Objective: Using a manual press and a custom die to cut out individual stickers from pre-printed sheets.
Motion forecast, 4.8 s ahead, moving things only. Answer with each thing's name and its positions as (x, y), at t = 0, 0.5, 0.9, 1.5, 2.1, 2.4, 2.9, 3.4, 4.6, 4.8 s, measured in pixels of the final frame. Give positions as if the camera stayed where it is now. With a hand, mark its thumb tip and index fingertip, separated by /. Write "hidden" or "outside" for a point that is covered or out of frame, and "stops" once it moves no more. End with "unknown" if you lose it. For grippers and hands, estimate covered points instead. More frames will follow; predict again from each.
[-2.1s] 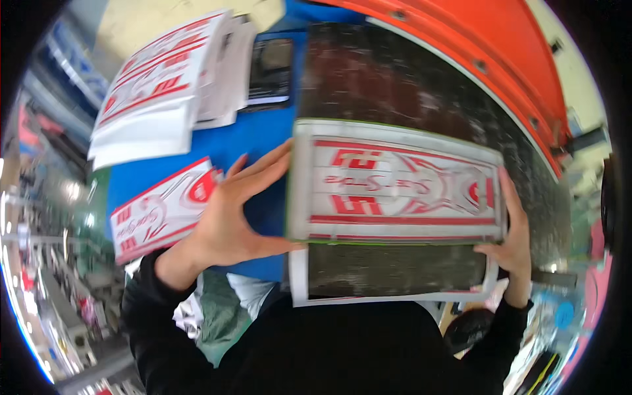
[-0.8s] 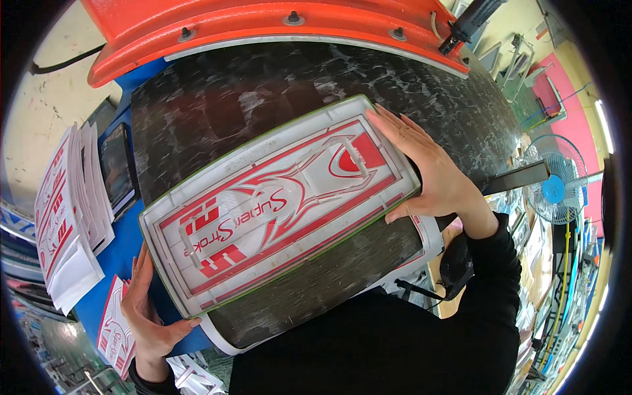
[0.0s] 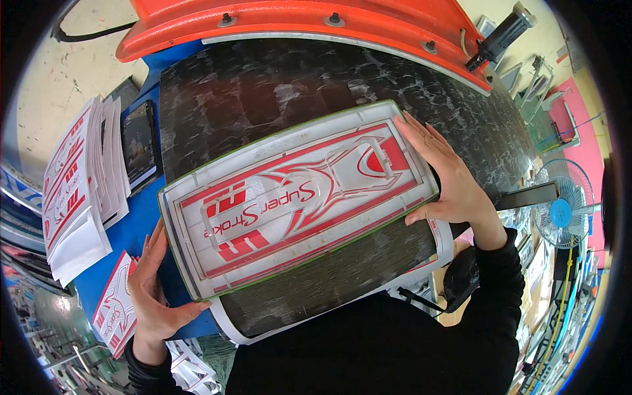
clear green-edged cutting die: (299, 197) (300, 194) (303, 194) (311, 192) (304, 192) (301, 196) (290, 203) (280, 203) stops
right hand: (405, 227)/(400, 122) (403, 224)/(398, 121) (401, 224)/(397, 120) (400, 218)/(401, 118) (401, 220)/(398, 121) (404, 221)/(399, 121) (416, 219)/(409, 123) stops

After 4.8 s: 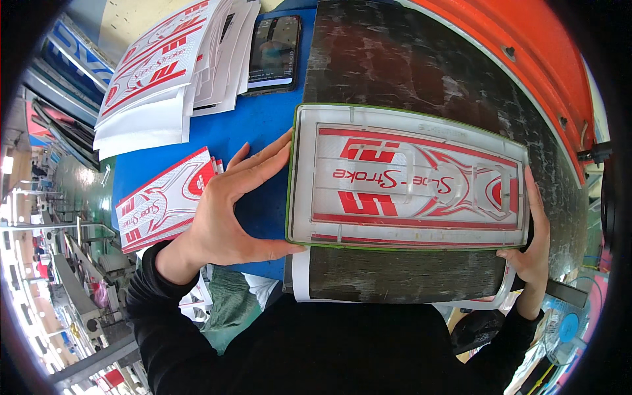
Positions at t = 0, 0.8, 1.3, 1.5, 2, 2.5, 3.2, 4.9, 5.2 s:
clear green-edged cutting die: (415, 179) (446, 185) (426, 186) (428, 186) (421, 180) (418, 190) stops
orange press swing head: (523, 47) (523, 47) (523, 47) (523, 47) (523, 47) (523, 47) (501, 12) (475, 155) (461, 83)
left hand: (289, 251)/(293, 147) (278, 244)/(271, 145) (275, 249)/(268, 149) (291, 250)/(297, 145) (289, 250)/(292, 147) (286, 293)/(224, 182) (343, 297)/(371, 284) unknown
right hand: (495, 253)/(525, 173) (480, 256)/(522, 169) (483, 255)/(518, 170) (492, 259)/(528, 175) (492, 258)/(526, 172) unknown

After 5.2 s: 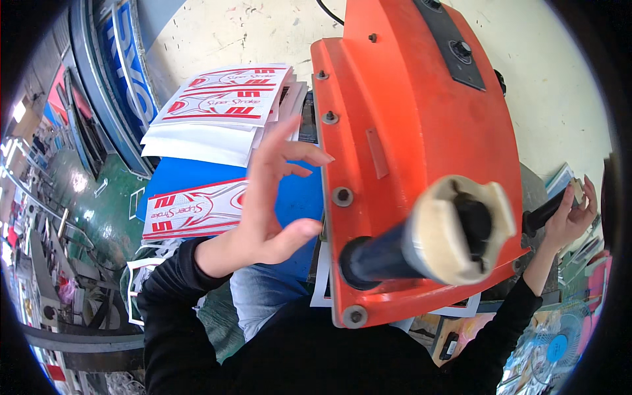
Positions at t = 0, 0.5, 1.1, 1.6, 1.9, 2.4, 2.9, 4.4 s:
clear green-edged cutting die: (402, 210) (402, 210) (402, 210) (402, 210) (402, 210) (402, 210) (402, 207) (529, 181)
orange press swing head: (425, 148) (447, 139) (451, 105) (458, 97) (451, 98) stops
red and white Super Stroke sticker: (405, 212) (405, 212) (405, 212) (405, 212) (405, 212) (405, 212) (405, 212) (389, 203)
left hand: (321, 233)/(284, 115) (338, 246)/(334, 160) (335, 253)/(334, 167) (335, 251)/(334, 166) (333, 254)/(333, 168) (332, 254)/(333, 168) (335, 259)/(327, 160) (334, 187)/(331, 179)
right hand: (572, 186)/(585, 184) (574, 173)/(583, 168) (574, 179)/(568, 187) (566, 158)/(565, 162) (556, 180)/(560, 180) (435, 253)/(450, 232) (432, 260)/(455, 224) (535, 244)/(505, 211)

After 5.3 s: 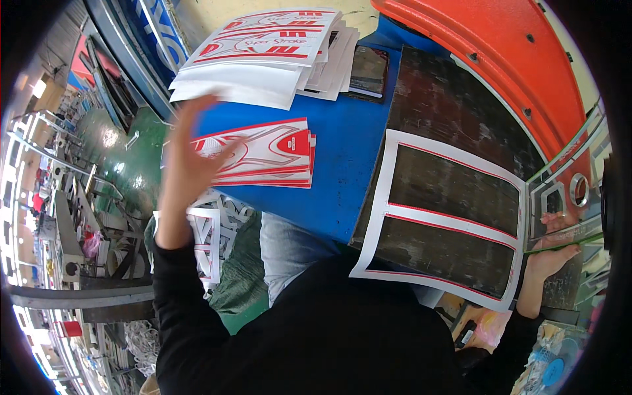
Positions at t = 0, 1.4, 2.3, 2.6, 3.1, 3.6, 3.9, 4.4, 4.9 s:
clear green-edged cutting die: (567, 193) (564, 220) (568, 232) stops
bunch of printed sticker sheets: (262, 49) (262, 49) (262, 49) (262, 49) (262, 49) (273, 44) (266, 33) (264, 43) (270, 41)
printed sheet with two stickers: (264, 38) (264, 38) (265, 40) (261, 28) (262, 38) (269, 33) (262, 24) (262, 35) (266, 33)
left hand: (239, 145)/(220, 99) (167, 123)/(163, 104) (250, 69)/(258, 48) (240, 37)/(237, 28) (260, 71)/(258, 44) (300, 36)/(292, 27) (278, 16)/(275, 10) (316, 55)/(305, 21) (310, 50)/(300, 36)
right hand: (577, 253)/(563, 214) (574, 275)/(562, 235) (571, 291)/(558, 246) (571, 290)/(557, 247) (569, 293)/(557, 248) stops

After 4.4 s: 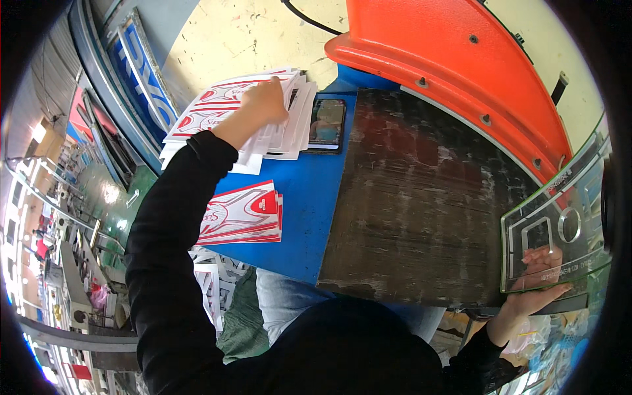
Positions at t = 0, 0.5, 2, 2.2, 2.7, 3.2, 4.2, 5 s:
bunch of printed sticker sheets: (235, 111) (240, 108) (218, 68) (221, 76) (220, 61) (245, 97) (240, 114) (242, 118)
printed sheet with two stickers: (232, 103) (235, 101) hidden hidden (215, 54) (237, 90) (229, 104) (226, 104)
left hand: (282, 115)/(269, 83) (275, 112)/(266, 98) (170, 47)/(162, 53) (197, 47)/(190, 53) (102, 42)/(129, 19) (189, 30)/(198, 32) (245, 144)/(233, 109) (206, 130)/(210, 122)

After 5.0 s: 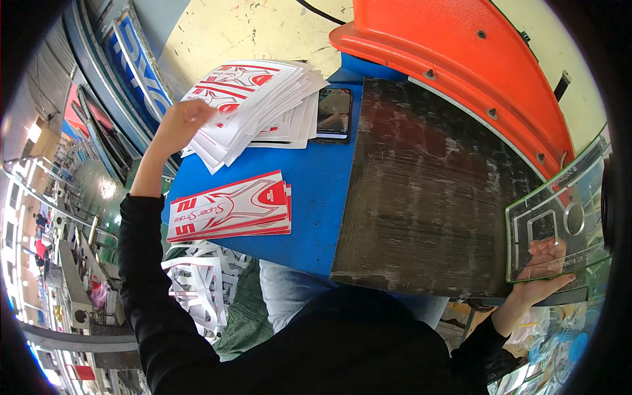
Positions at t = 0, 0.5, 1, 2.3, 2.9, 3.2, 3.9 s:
clear green-edged cutting die: (560, 217) (559, 210) (570, 205) (441, 217) (430, 224) stops
printed sheet with two stickers: (229, 93) (263, 48) (428, 200) stops
left hand: (209, 120)/(212, 111) (242, 63)/(237, 55) (397, 242)/(423, 191) (337, 238)/(353, 171) (339, 266)/(349, 188) (343, 272)/(349, 186) (335, 272)/(352, 188)
right hand: (571, 282)/(551, 241) (574, 276)/(551, 235) (575, 275)/(553, 236) (462, 270)/(495, 243) (452, 278)/(482, 246) (484, 289)/(526, 214) (486, 286)/(516, 217)

